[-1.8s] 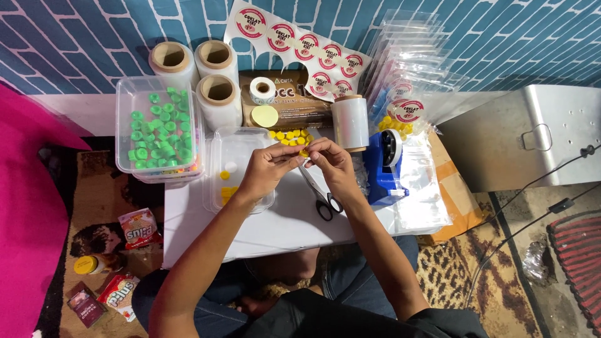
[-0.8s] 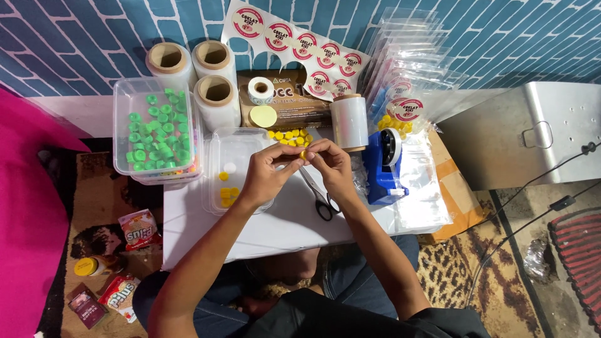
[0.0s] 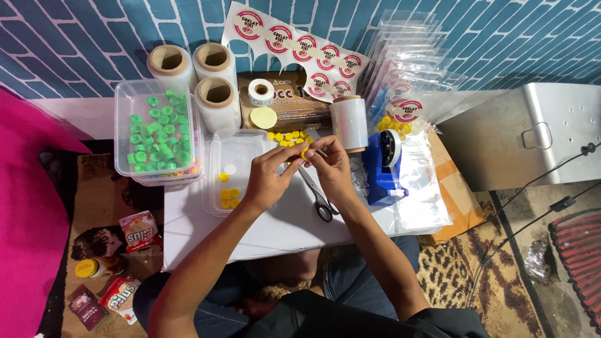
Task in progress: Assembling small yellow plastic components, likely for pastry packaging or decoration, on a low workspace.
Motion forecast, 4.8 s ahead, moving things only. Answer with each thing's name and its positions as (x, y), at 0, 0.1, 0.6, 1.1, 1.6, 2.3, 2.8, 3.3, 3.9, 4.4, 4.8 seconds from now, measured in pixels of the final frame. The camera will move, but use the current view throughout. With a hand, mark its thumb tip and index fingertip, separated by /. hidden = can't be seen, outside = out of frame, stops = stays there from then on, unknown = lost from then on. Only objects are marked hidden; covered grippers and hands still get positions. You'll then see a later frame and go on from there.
small yellow plastic cap: (304, 153) (304, 155) (304, 153) (303, 154) (303, 160) hidden hidden hidden hidden (245, 198) (245, 198)
left hand: (301, 160)/(307, 144) (302, 159)/(308, 147) (301, 160)/(304, 148) (301, 160)/(303, 149) (298, 155)/(301, 152) (272, 139)/(272, 136) (267, 137)/(269, 137) (275, 143)/(270, 152) (279, 155)/(274, 157) (244, 191)/(242, 185) (246, 199)/(246, 196)
right hand: (308, 150)/(314, 144) (308, 150)/(314, 143) (305, 158)/(306, 144) (301, 163)/(303, 150) (301, 165)/(304, 154) (319, 141)/(315, 135) (315, 138)/(308, 133) (313, 160)/(312, 158) (313, 156)/(309, 156) (324, 200)/(338, 196) (324, 204)/(337, 200)

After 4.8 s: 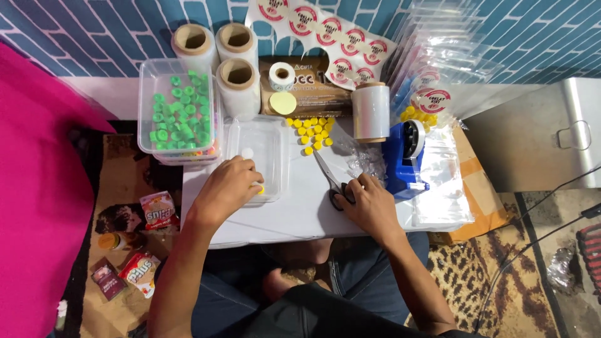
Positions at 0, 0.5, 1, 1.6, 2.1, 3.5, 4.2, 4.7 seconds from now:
left hand: (260, 187)/(260, 184) (259, 184)/(256, 185) (264, 153)/(262, 154) (267, 151)/(267, 152) (266, 145)/(265, 151) (353, 104)/(348, 105) (339, 107)/(338, 108) (340, 95)/(341, 95)
right hand: (337, 196)/(351, 193) (352, 169)/(361, 163) (364, 113)/(377, 105) (377, 106)/(380, 111) (373, 107)/(378, 111) (364, 126)/(357, 114) (363, 115)/(389, 91) (366, 110)/(386, 89)

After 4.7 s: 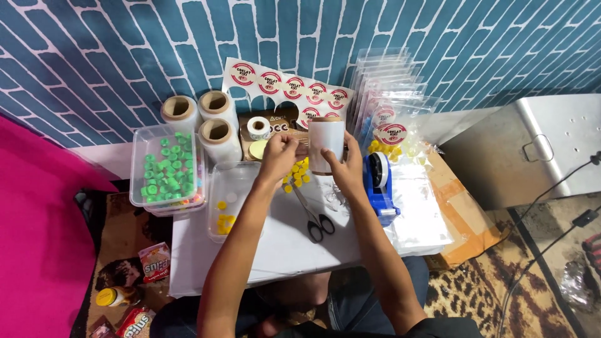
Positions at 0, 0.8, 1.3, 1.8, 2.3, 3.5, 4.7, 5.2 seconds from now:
left hand: (300, 139)/(301, 139) (288, 140)/(291, 142) (268, 139)/(272, 144) (265, 149)/(268, 152) (271, 153)/(274, 155) stops
right hand: (322, 150)/(339, 130) (328, 151)/(327, 145) (330, 153)/(318, 152) (329, 149)/(333, 145) (324, 148)/(330, 145) (326, 158)/(334, 140) (316, 234)/(327, 226) (322, 225)/(331, 221)

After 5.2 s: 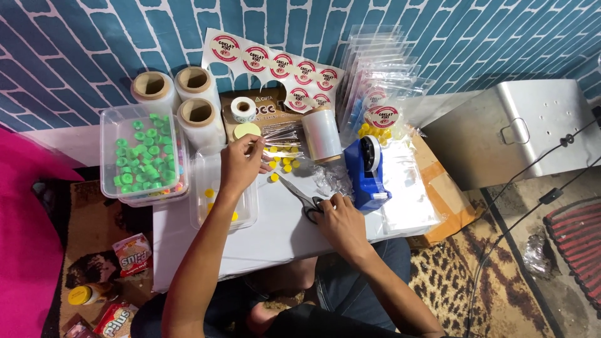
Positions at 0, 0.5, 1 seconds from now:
black-handled scissors: (307, 201) (327, 207) (324, 189)
right hand: (317, 214)/(325, 209) (336, 221)/(338, 227) (325, 190)/(326, 208)

